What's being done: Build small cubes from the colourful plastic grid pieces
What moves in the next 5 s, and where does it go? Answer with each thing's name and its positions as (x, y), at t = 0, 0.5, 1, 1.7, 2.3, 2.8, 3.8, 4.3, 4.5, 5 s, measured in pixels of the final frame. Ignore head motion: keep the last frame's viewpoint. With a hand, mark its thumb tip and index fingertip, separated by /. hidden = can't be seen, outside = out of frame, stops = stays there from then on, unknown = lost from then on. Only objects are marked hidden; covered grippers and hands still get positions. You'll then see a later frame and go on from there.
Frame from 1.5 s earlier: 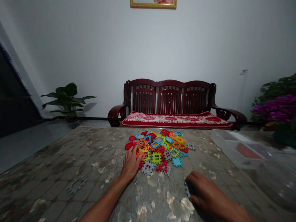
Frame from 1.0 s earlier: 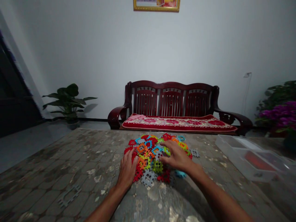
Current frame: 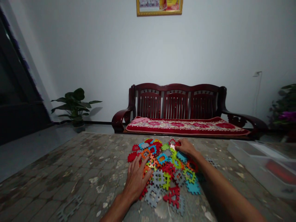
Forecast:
pile of colourful plastic grid pieces: (164, 171) (164, 173) (164, 173) (164, 173) (164, 176) (164, 176) (163, 178) (163, 176) (161, 176) (159, 176)
left hand: (148, 170)/(148, 157) (145, 166)/(145, 155) (144, 165)/(142, 155) (144, 166)/(144, 157) (145, 167)/(145, 158) (145, 166)/(144, 156) (142, 163)/(141, 155) stops
right hand: (176, 147)/(178, 147) (172, 152)/(169, 150) (190, 145)/(188, 143) (193, 156)/(191, 154) (174, 145)/(173, 143) (171, 144)/(170, 148) unknown

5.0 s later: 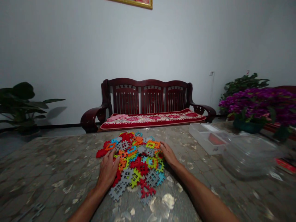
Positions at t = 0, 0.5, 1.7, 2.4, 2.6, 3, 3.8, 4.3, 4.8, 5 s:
orange plastic grid piece: hidden hidden hidden hidden hidden (151, 145) (151, 145) (151, 145) (155, 145) (161, 141)
left hand: (117, 156)/(116, 150) (117, 156)/(116, 150) (129, 166)/(127, 153) (142, 170)/(145, 162) (135, 159)/(140, 153) (108, 146)/(110, 144) (102, 152)/(105, 151) stops
right hand: (160, 145)/(158, 142) (193, 141)/(190, 138) (166, 150)/(166, 143) (150, 151)/(147, 145) unknown

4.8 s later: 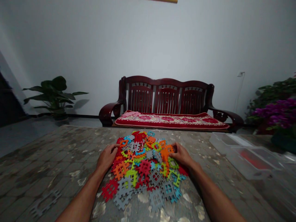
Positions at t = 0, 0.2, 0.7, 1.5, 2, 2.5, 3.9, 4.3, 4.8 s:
orange plastic grid piece: (169, 150) (176, 147) (176, 146) (190, 144) (192, 145) stops
orange plastic frame piece: hidden hidden hidden (165, 156) (165, 156) (164, 156) (181, 146) stops
right hand: (169, 155)/(170, 149) (177, 148)/(178, 146) (179, 149)/(175, 145) (191, 147)/(188, 144) (167, 158)/(167, 155) (168, 158)/(169, 155) (186, 149)/(183, 145) (197, 150)/(194, 142) (192, 148)/(188, 144)

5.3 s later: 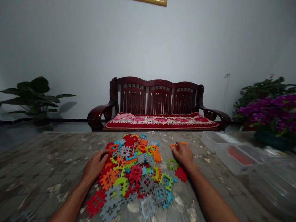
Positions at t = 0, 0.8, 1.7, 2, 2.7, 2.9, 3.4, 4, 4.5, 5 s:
orange plastic frame piece: (173, 146) hidden (186, 145) stops
orange plastic grid piece: (157, 157) (157, 157) (157, 156) (159, 155) (174, 148) (174, 149) (186, 142) stops

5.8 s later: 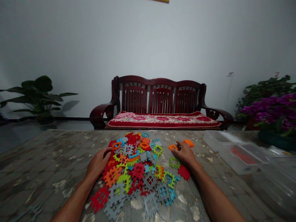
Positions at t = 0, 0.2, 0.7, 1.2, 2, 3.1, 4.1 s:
orange plastic frame piece: (173, 147) (173, 147) (187, 140) (188, 141) stops
light blue plastic frame piece: hidden hidden hidden hidden (153, 145) (161, 144) (161, 144)
right hand: (174, 149)/(176, 143) (175, 151)/(175, 143) (186, 142)/(191, 136) (187, 142)/(188, 137) (161, 149)/(157, 140) (176, 150)/(171, 147) (170, 149)/(168, 144)

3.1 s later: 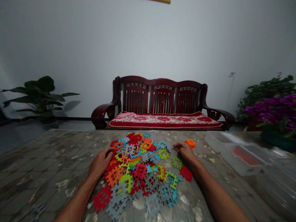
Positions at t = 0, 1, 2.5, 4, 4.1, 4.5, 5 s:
light blue plastic frame piece: (162, 145) (162, 145) (162, 145) (175, 144) stops
lime green plastic frame piece: (163, 154) (163, 154) (163, 154) (163, 154) (163, 154) (163, 154) (169, 161)
right hand: (177, 151)/(173, 147) (171, 149)/(170, 144) (179, 144)/(173, 140) (178, 151)/(174, 149) (177, 152)/(174, 149) (173, 153)/(170, 150) (168, 164)/(161, 155)

